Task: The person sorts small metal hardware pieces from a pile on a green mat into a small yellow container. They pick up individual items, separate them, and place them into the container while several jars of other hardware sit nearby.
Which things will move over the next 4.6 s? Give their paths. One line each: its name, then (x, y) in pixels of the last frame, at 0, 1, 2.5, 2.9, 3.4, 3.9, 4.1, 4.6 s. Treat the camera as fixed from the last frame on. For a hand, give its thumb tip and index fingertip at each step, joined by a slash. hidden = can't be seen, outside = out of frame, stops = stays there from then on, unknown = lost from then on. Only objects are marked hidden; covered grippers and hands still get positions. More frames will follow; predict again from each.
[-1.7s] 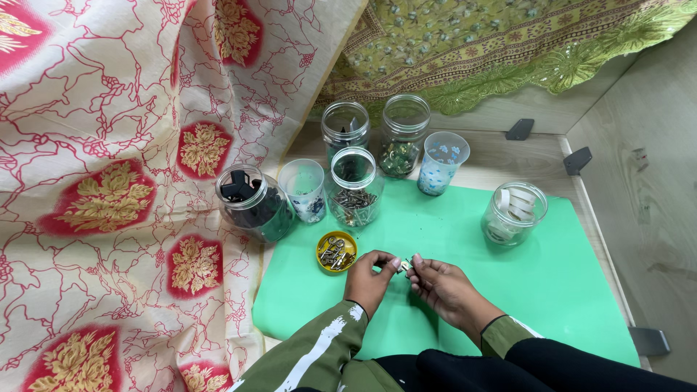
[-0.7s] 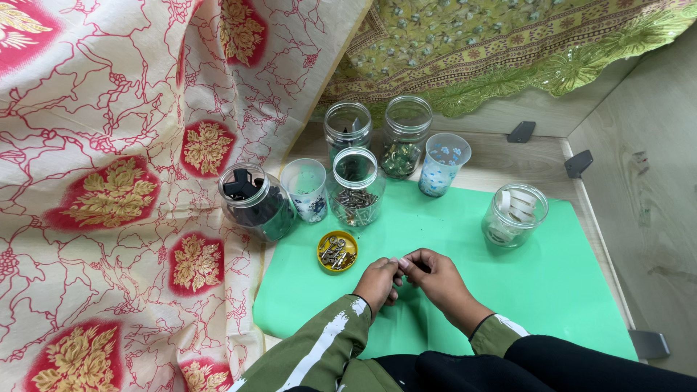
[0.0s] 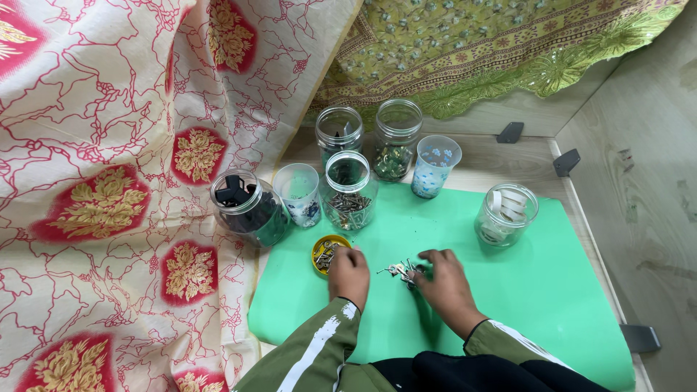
left hand: (360, 244)/(356, 254) (351, 255)/(345, 254) (395, 281)/(395, 274) (402, 280)/(401, 274) (363, 257)/(361, 256) (315, 260)/(308, 257) (331, 261)/(323, 251) (400, 280)/(395, 271)
right hand: (409, 273)/(421, 254) (403, 283)/(409, 266) (414, 274)/(414, 269) (409, 278)/(409, 270) (415, 270)/(411, 266) (417, 269)/(415, 266) (419, 274)/(413, 264) (409, 278)/(407, 260)

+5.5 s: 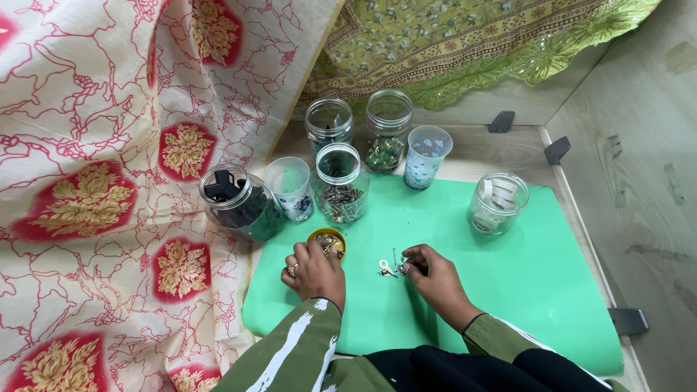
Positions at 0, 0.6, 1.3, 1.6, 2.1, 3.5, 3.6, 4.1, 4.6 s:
left hand: (334, 251)/(324, 246) (355, 237)/(347, 231) (343, 243)/(339, 238) (326, 259)/(314, 252) (339, 254)/(328, 249) (362, 272)/(351, 238) (363, 273)/(349, 240) (362, 273)/(351, 242) (371, 260)/(362, 237)
right hand: (405, 267)/(405, 257) (412, 258)/(410, 252) (403, 269)/(412, 239) (390, 283)/(400, 249) (379, 292)/(377, 251) (395, 287)/(385, 266) (398, 289)/(388, 263) (409, 286)/(389, 271) (401, 273)/(393, 263)

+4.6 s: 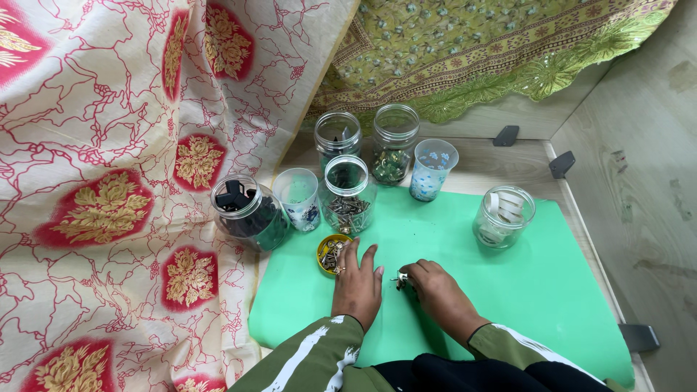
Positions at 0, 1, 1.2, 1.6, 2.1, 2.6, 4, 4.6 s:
left hand: (381, 269)/(372, 246) (362, 255)/(358, 257) (341, 255)/(335, 261) (345, 256)/(333, 259) (399, 274)/(395, 263) (404, 277)/(402, 277) (369, 257)/(365, 257) (391, 271)/(390, 269)
right hand: (410, 282)/(402, 272) (411, 284)/(410, 265) (416, 282)/(412, 267) (416, 283)/(409, 269) (414, 280)/(413, 261) (407, 281)/(407, 259) (413, 294)/(421, 285) (422, 278)/(425, 275)

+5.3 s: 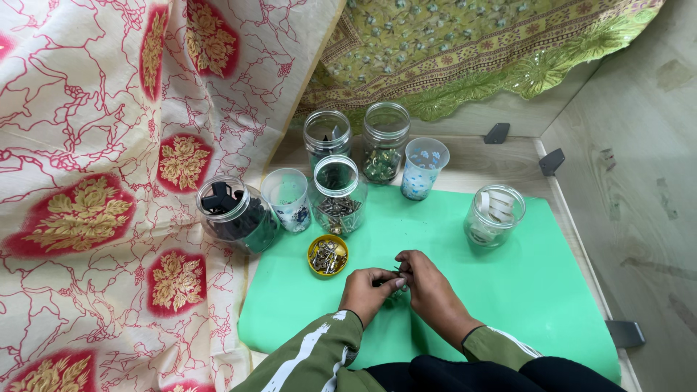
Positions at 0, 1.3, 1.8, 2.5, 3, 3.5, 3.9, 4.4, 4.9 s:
left hand: (400, 282)/(400, 280) (375, 264)/(375, 250) (361, 258)/(361, 254) (345, 258)/(336, 251) (357, 263)/(353, 254) (368, 263)/(364, 256) (397, 270)/(394, 257) (392, 272)/(392, 262) (349, 250)/(347, 246)
right hand: (407, 279)/(401, 260) (404, 272)/(406, 256) (398, 284)/(409, 253) (410, 307)/(384, 285) (419, 302)/(400, 287) (408, 273)/(404, 268) (401, 268)/(395, 269) (399, 273)/(393, 271) (408, 266)/(401, 265)

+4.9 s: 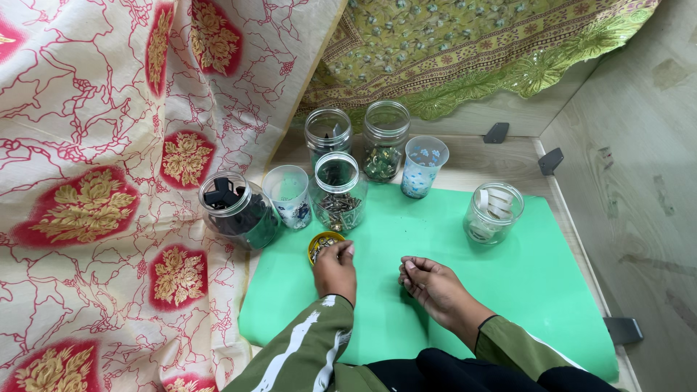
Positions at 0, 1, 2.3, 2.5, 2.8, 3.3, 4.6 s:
left hand: (351, 247)/(349, 244) (401, 271)/(393, 261) (320, 250)/(316, 242) (334, 249)/(325, 236) (385, 263)/(383, 253) (393, 276)/(387, 277) (377, 260)/(372, 263)
right hand: (409, 263)/(403, 262) (404, 268)/(398, 263) (409, 271)/(401, 267) (407, 271)/(400, 265) (403, 276)/(398, 271) (398, 282)/(400, 275) (397, 275)/(402, 275)

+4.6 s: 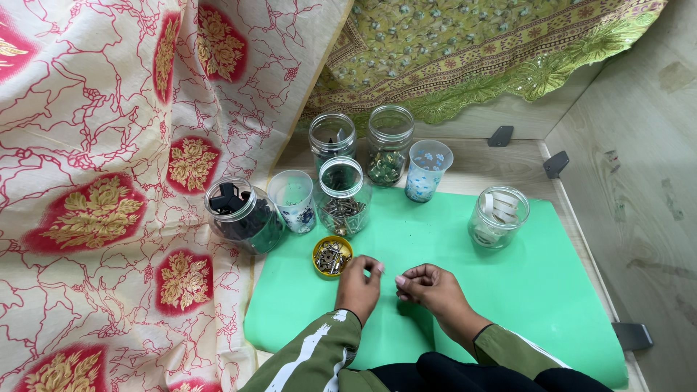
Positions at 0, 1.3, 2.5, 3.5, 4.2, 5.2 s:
bunch of small metal hardware pieces: (401, 286) hidden hidden (419, 297) stops
left hand: (380, 265)/(375, 267) (396, 281)/(392, 279) (331, 260)/(319, 251) (361, 265)/(354, 252) (394, 271)/(394, 263) (400, 274)/(396, 272)
right hand: (401, 280)/(405, 279) (402, 281)/(405, 270) (436, 310)/(409, 287) (417, 284)/(417, 279) (415, 275)/(414, 269) (410, 282)/(413, 268)

